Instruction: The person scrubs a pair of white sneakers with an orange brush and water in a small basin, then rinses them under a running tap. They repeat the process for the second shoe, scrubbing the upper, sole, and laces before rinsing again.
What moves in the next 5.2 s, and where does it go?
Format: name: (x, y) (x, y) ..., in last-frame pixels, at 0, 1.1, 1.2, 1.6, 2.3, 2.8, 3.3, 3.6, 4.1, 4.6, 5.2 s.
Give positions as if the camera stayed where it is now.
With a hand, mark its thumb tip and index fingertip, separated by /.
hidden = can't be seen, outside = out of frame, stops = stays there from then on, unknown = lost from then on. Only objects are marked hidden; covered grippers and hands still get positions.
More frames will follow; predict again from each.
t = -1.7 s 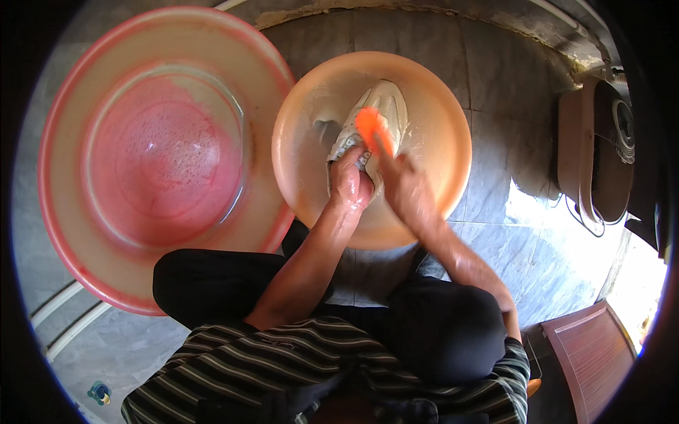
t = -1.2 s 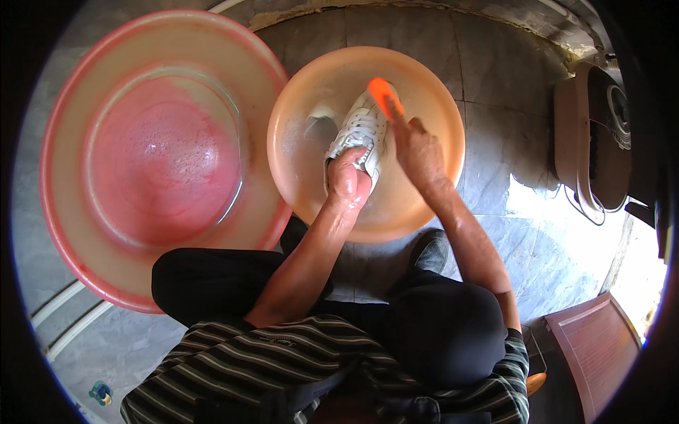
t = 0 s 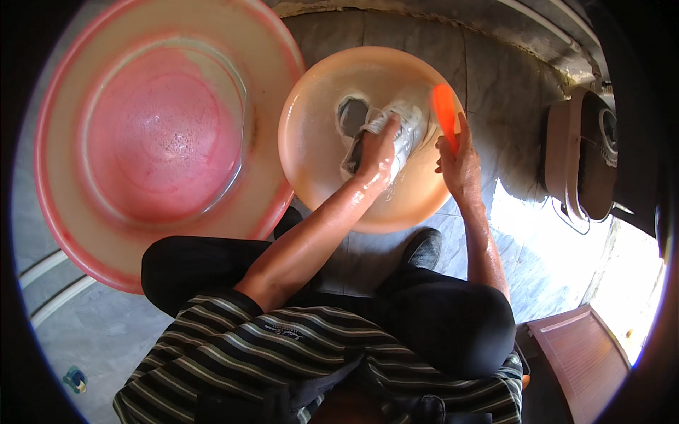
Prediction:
orange scrub brush: (447, 114) (403, 96) (409, 143) (387, 89) (412, 166) (409, 156) (417, 139) (432, 171) (456, 111) (419, 117) (369, 60)
white sneaker: (390, 138) (382, 132) (378, 129) (374, 137) (391, 132) (391, 128) (385, 128) (385, 132) (396, 118) (373, 87) (363, 85)
left hand: (393, 113)/(401, 111) (377, 124)/(374, 113) (376, 125)/(371, 113) (367, 129)/(366, 119) (377, 120)/(389, 130) (373, 124)/(384, 125) (374, 123)/(379, 118) (370, 122)/(379, 116) (359, 99)/(382, 91) (370, 85)/(370, 75) (370, 87)/(368, 71)
right hand: (441, 138)/(456, 116) (415, 136)/(409, 104) (422, 165)/(414, 133) (399, 124)/(391, 94) (421, 189)/(415, 158) (423, 187)/(411, 152) (431, 175)/(424, 142) (440, 199)/(435, 168) (450, 128)/(460, 106) (412, 141)/(422, 116) (397, 112)/(383, 72)

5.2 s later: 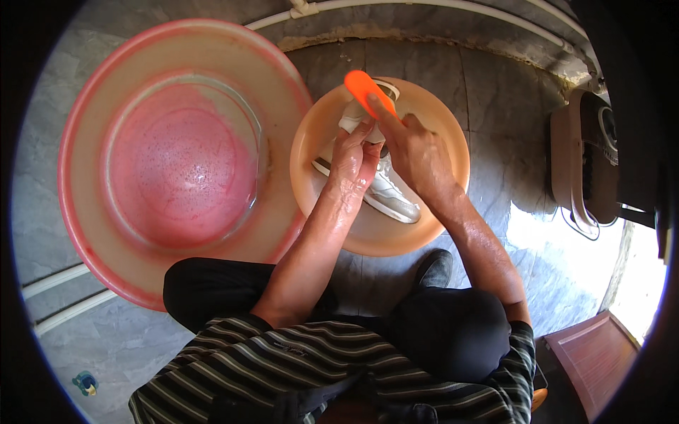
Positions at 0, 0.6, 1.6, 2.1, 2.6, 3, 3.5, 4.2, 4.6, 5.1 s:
orange scrub brush: (368, 93) (413, 145) (400, 162) (391, 163) (369, 176) (365, 177) hidden hidden (361, 191) (394, 168)
white sneaker: (366, 117) (343, 114) (337, 123) (339, 135) (354, 147) (367, 156) (373, 162) (368, 161) (367, 158) (366, 152)
left hand: (372, 118)/(370, 103) (307, 111)/(317, 105) (307, 111)/(312, 107) (301, 141)/(316, 138) (347, 144)/(329, 120) (366, 143)/(353, 136) (366, 143)/(369, 150) (354, 145)/(363, 157) (353, 141)/(361, 154) (342, 140)/(352, 147)
right hand: (398, 141)/(381, 104) (412, 172)/(414, 144) (400, 184)/(403, 155) (398, 189)/(392, 159) (381, 190)/(375, 172) (362, 181)/(364, 173) (376, 161)/(376, 159) (383, 156)/(376, 156) (362, 196)/(357, 192) (366, 175)/(369, 175)

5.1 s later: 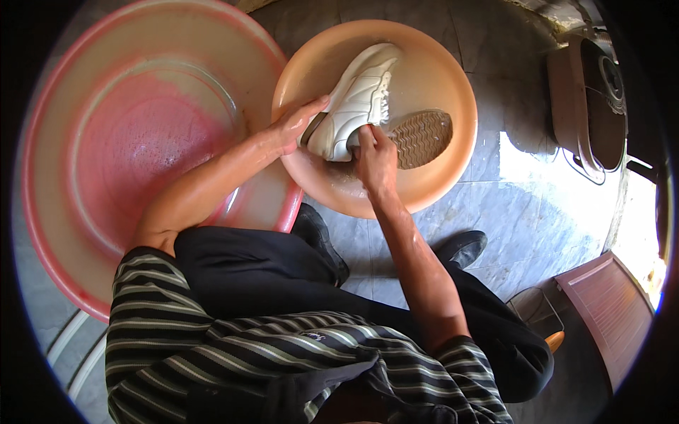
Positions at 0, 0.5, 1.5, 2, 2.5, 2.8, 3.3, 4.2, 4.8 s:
orange scrub brush: (393, 118) (425, 91) (445, 4) (403, 121) (369, 96) (374, 83) (391, 85) (368, 116) (382, 101)
white sneaker: (355, 104) (357, 97) (357, 109) (336, 84) (308, 78) (305, 71) (332, 66) (310, 67) (321, 66)
left hand: (326, 94)/(338, 101) (331, 107)/(337, 89) (338, 117)/(346, 97) (282, 90)/(318, 60) (258, 87)/(289, 57) (252, 86)/(278, 55) (286, 81)/(310, 53) (244, 82)/(287, 51) (272, 74)/(290, 49)
right hand: (360, 129)/(362, 129) (448, 101)/(436, 86) (464, 29)/(449, 35) (431, 135)/(407, 115) (398, 120)/(382, 90) (397, 111)/(384, 80) (381, 89)/(374, 83) (377, 124)/(360, 118) (396, 115)/(374, 95)

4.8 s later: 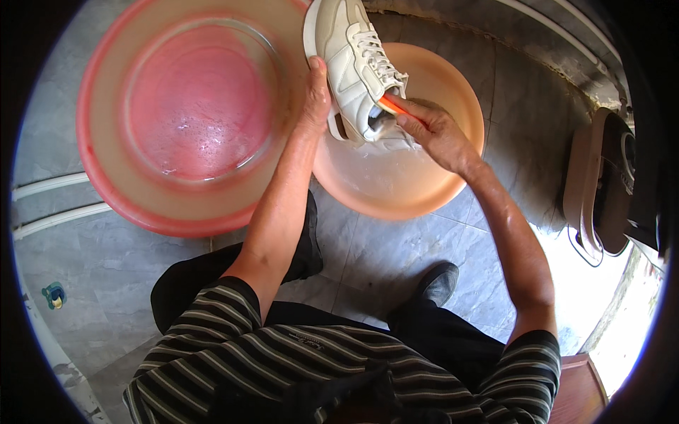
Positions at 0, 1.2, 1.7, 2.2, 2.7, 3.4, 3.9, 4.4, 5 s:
orange scrub brush: (393, 106) (465, 49) (425, 31) (441, 25) (418, 29) (399, 25) (394, 110) (438, 67) (435, 67)
white sneaker: (353, 66) (361, 101) (379, 121) (398, 120) (388, 128) (390, 134) (367, 120) (395, 127) (401, 128)
left hand: (312, 55)/(338, 48) (320, 94)/(342, 79) (329, 93)/(365, 94) (360, 72)/(392, 68) (384, 74)/(384, 70) (365, 76)/(364, 88) (337, 60)/(337, 71) (371, 70)/(362, 82) (354, 73)/(368, 74)
right hand: (399, 119)/(389, 101) (471, 70)/(465, 63) (427, 72)/(426, 56) (428, 69)/(437, 52) (415, 69)/(415, 60) (427, 77)/(408, 26) (431, 144)/(399, 112) (453, 84)/(436, 84) (434, 94)/(425, 81)

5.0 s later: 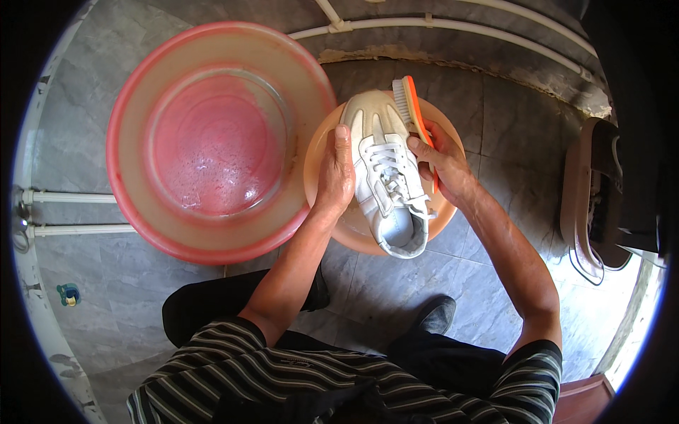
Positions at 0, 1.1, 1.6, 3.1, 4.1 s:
orange scrub brush: (413, 112) (526, 172) (517, 226) (519, 210) (519, 213)
white sneaker: (384, 172) (484, 229) (488, 235) (477, 241) (470, 234)
left hand: (338, 127)/(356, 124) (454, 190)/(462, 193) (477, 255)/(485, 248) (468, 228)/(480, 232) (444, 250)/(462, 247)
right hand: (409, 138)/(408, 126) (506, 201)/(513, 185) (505, 235)/(519, 235) (510, 218)/(510, 221) (508, 222)/(510, 222)

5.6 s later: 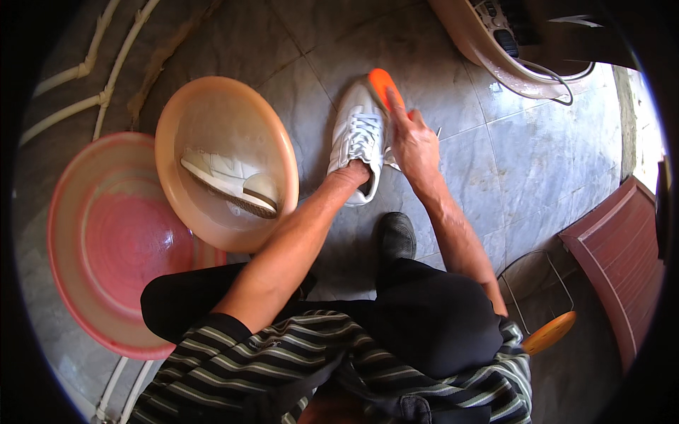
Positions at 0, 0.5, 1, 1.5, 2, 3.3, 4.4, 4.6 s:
orange scrub brush: (386, 92) (380, 104) (385, 123) (353, 79) (363, 113) (361, 101) (355, 111) (349, 101)
right hand: (396, 122)/(392, 93) (391, 134)/(385, 102) (401, 151)/(388, 120) (374, 100)/(354, 74) (394, 143)/(366, 112) (391, 129)/(364, 98) (386, 142)/(357, 110) (381, 131)/(353, 99)

